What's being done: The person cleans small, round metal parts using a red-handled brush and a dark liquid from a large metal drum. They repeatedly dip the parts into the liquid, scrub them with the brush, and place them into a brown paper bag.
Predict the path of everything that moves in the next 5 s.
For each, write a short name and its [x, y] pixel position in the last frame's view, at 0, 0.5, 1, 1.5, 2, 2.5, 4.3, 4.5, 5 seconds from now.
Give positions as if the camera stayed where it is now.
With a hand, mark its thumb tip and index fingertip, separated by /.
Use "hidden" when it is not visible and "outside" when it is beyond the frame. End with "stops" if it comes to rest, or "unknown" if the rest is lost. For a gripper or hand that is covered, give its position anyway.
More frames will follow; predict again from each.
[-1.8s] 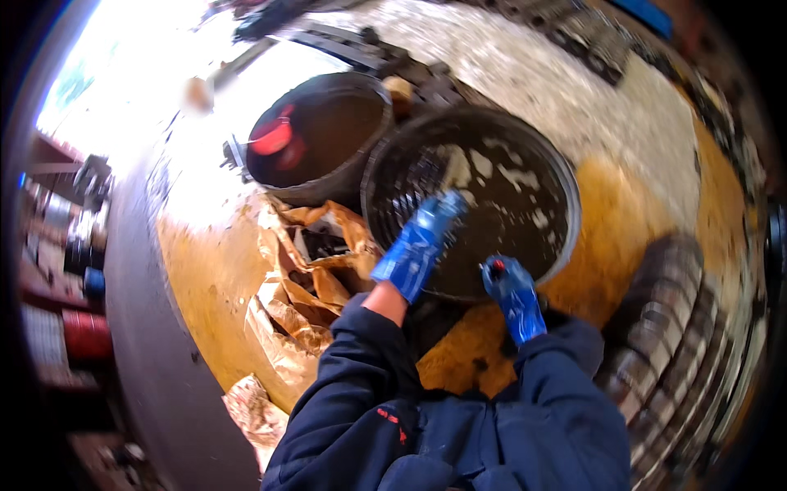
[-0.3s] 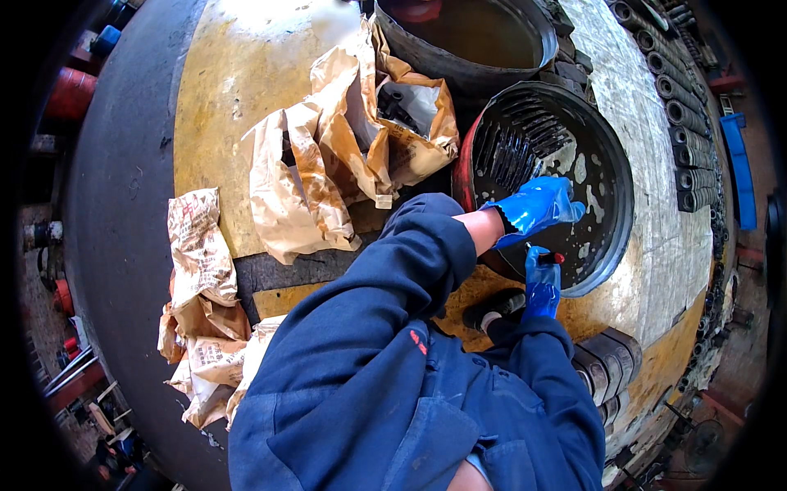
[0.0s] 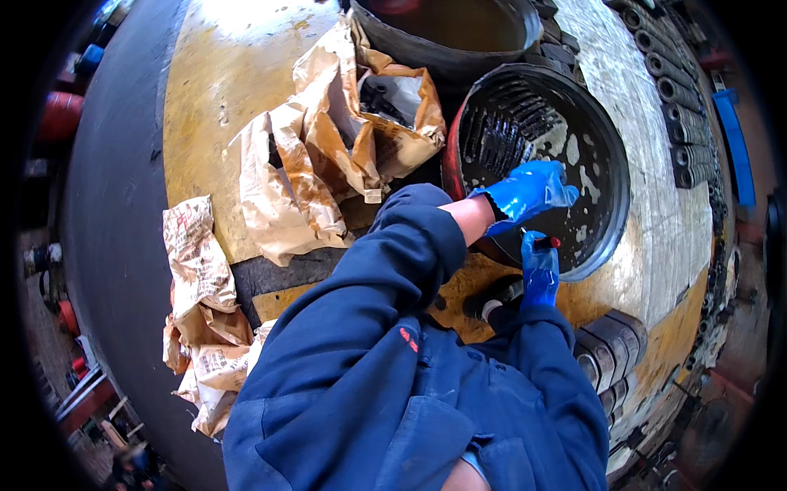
red-tipped brush: [542, 243] [539, 237] [539, 235] [536, 233] [530, 232] [516, 226] [566, 204] [569, 217] [554, 205]
small round metal part: hidden hidden hidden hidden hidden hidden [486, 192] [497, 189] [522, 189]
left hand: [575, 196]/[560, 181] [554, 147]/[560, 152] [283, 145]/[286, 145] [264, 180]/[267, 176] [440, 100]/[452, 101] [481, 228]/[499, 211] [484, 191]/[481, 182] [492, 199]/[493, 188] [523, 185]/[525, 183]
right hand: [528, 237]/[528, 235] [525, 230]/[524, 231] [528, 228]/[526, 230] [527, 227]/[526, 230] [526, 225]/[526, 231] [513, 223]/[521, 220] [562, 213]/[560, 211] [559, 230]/[554, 236] [549, 205]/[547, 208]

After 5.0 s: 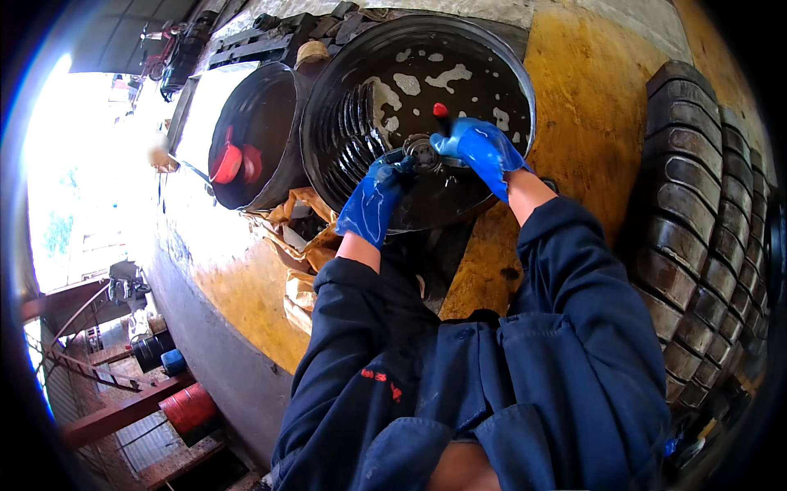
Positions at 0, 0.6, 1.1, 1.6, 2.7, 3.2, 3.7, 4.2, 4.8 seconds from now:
red-tipped brush: [446, 129] [456, 137] [446, 144] [439, 113] [421, 126] [411, 159] [442, 127] [416, 143] [431, 130]
small round metal part: [421, 153] [430, 149] [421, 166] [413, 158] [404, 158] [404, 162] [401, 156] [399, 159] [405, 155]
left hand: [414, 153]/[418, 146] [416, 137]/[427, 136] [429, 159]/[421, 162] [399, 155]/[408, 157] [400, 149]/[412, 146] [413, 157]/[414, 151] [391, 148]/[393, 146] [388, 146]/[395, 144] [389, 137]/[400, 137]
right hand: [438, 139]/[452, 135] [444, 152]/[453, 144] [450, 155]/[455, 147] [427, 122]/[436, 125] [410, 132]/[420, 137] [405, 165]/[406, 159] [434, 135]/[440, 141] [404, 149]/[404, 145] [421, 123]/[421, 130]

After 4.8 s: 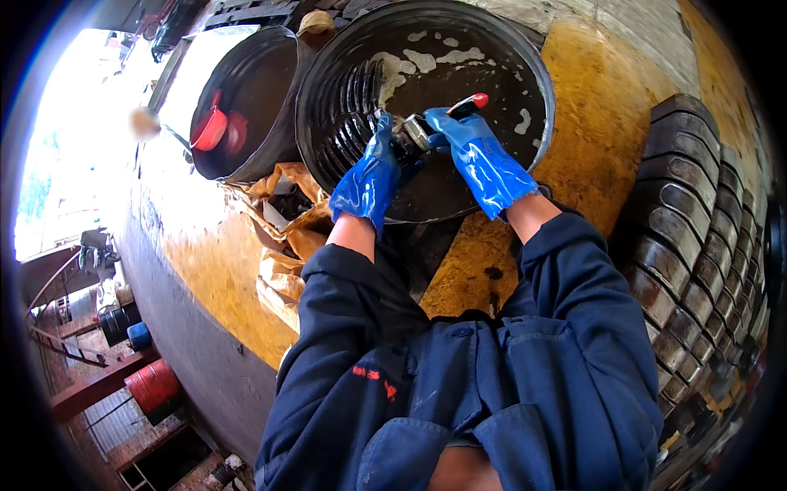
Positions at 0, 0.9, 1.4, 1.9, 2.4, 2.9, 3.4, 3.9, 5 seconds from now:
red-tipped brush: [440, 120] [423, 129] [451, 121] [420, 134] [420, 127] [430, 120] [422, 125] [450, 125] [446, 118]
small round metal part: [403, 142] [392, 150] [394, 148] [396, 155] [397, 150] [398, 149] [396, 152] [392, 148] [386, 139]
left hand: [389, 122]/[401, 123] [386, 119]/[402, 120] [381, 115]/[403, 120] [368, 117]/[399, 126] [370, 113]/[407, 125] [366, 112]/[406, 124] [369, 113]/[404, 125] [361, 114]/[400, 122] [346, 111]/[390, 111]
right hand: [431, 111]/[428, 118] [418, 133]/[414, 131] [442, 121]/[446, 122] [406, 144]/[401, 138] [419, 127]/[419, 119] [414, 127]/[412, 124] [409, 130]/[411, 128] [440, 128]/[449, 130] [436, 120]/[438, 129]

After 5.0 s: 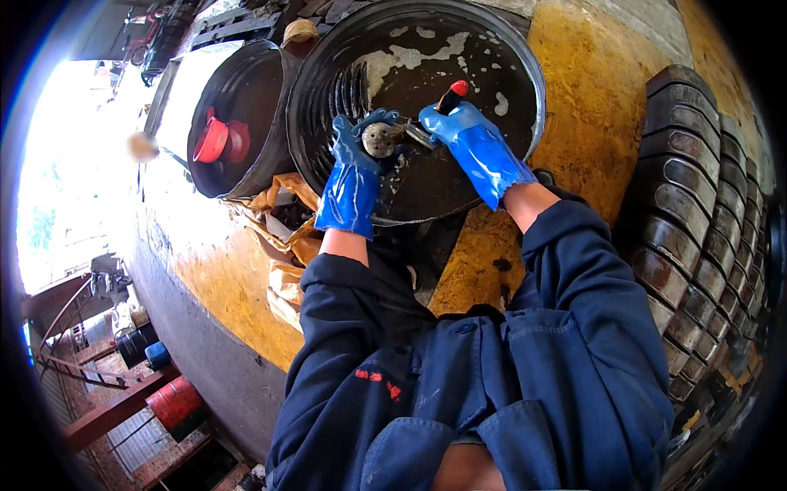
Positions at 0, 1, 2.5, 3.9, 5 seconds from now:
red-tipped brush: [438, 114] [468, 151] [474, 151] [476, 146] [476, 141]
small round metal part: [380, 140] [391, 129] [414, 122] [387, 117] hidden
left hand: [337, 117]/[381, 112] [395, 124]/[393, 111] [420, 133]/[416, 116] [392, 119]/[387, 104] [309, 323]/[309, 318]
right hand: [427, 117]/[430, 126] [454, 151]/[468, 155] [457, 155]/[472, 158] [460, 150]/[473, 155] [458, 147]/[470, 151]

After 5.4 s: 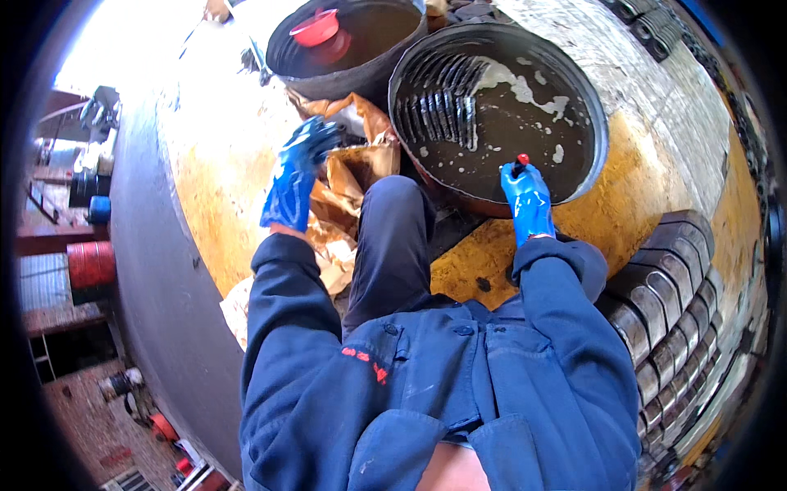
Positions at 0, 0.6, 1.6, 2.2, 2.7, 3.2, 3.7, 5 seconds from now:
red-tipped brush: [518, 168] [522, 137] [518, 127] [514, 126] [506, 125] [511, 126] [517, 129] [511, 125]
left hand: [304, 133]/[313, 128] [479, 189]/[479, 166] [465, 183]/[469, 179] [447, 187]/[443, 186] [455, 188]/[457, 186] [471, 193]/[462, 185] [467, 196]/[464, 191] [471, 198]/[460, 192]
right hand: [499, 162]/[505, 168] [515, 136]/[519, 148] [510, 125]/[511, 134] [508, 126]/[509, 134] [498, 127]/[501, 133] [506, 125]/[507, 133] stops

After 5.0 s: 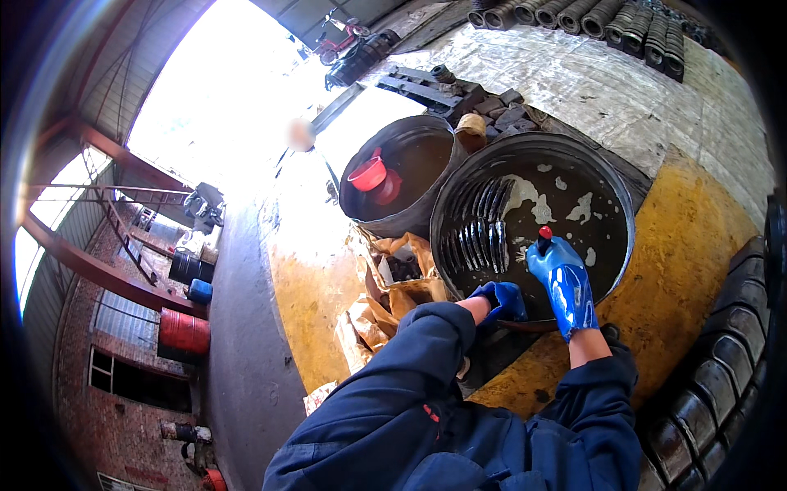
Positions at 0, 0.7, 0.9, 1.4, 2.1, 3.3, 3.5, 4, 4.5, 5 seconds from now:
red-tipped brush: [542, 244] [542, 246] [544, 256] [535, 258] [531, 248] [540, 249] [520, 265] [551, 263] [546, 250] [553, 254]
small round metal part: hidden hidden hidden hidden [499, 272] [505, 268] [502, 273] [506, 263] [510, 264] [517, 261]
left hand: [521, 317]/[514, 312] [504, 312]/[508, 308] [506, 308]/[507, 302] [500, 297]/[503, 290] [505, 265]/[507, 265] [506, 244]/[518, 254] [508, 258]/[515, 260] [500, 251]/[501, 253] [505, 253]/[501, 254] [502, 243]/[510, 251]
right hand: [537, 247]/[543, 252] [537, 250]/[543, 252] [543, 266]/[549, 267] [536, 270]/[538, 269] [522, 251]/[528, 257] [527, 249]/[530, 258] [512, 267]/[512, 266] [542, 261]/[549, 264] [529, 250]/[532, 252] [551, 244]/[551, 252]

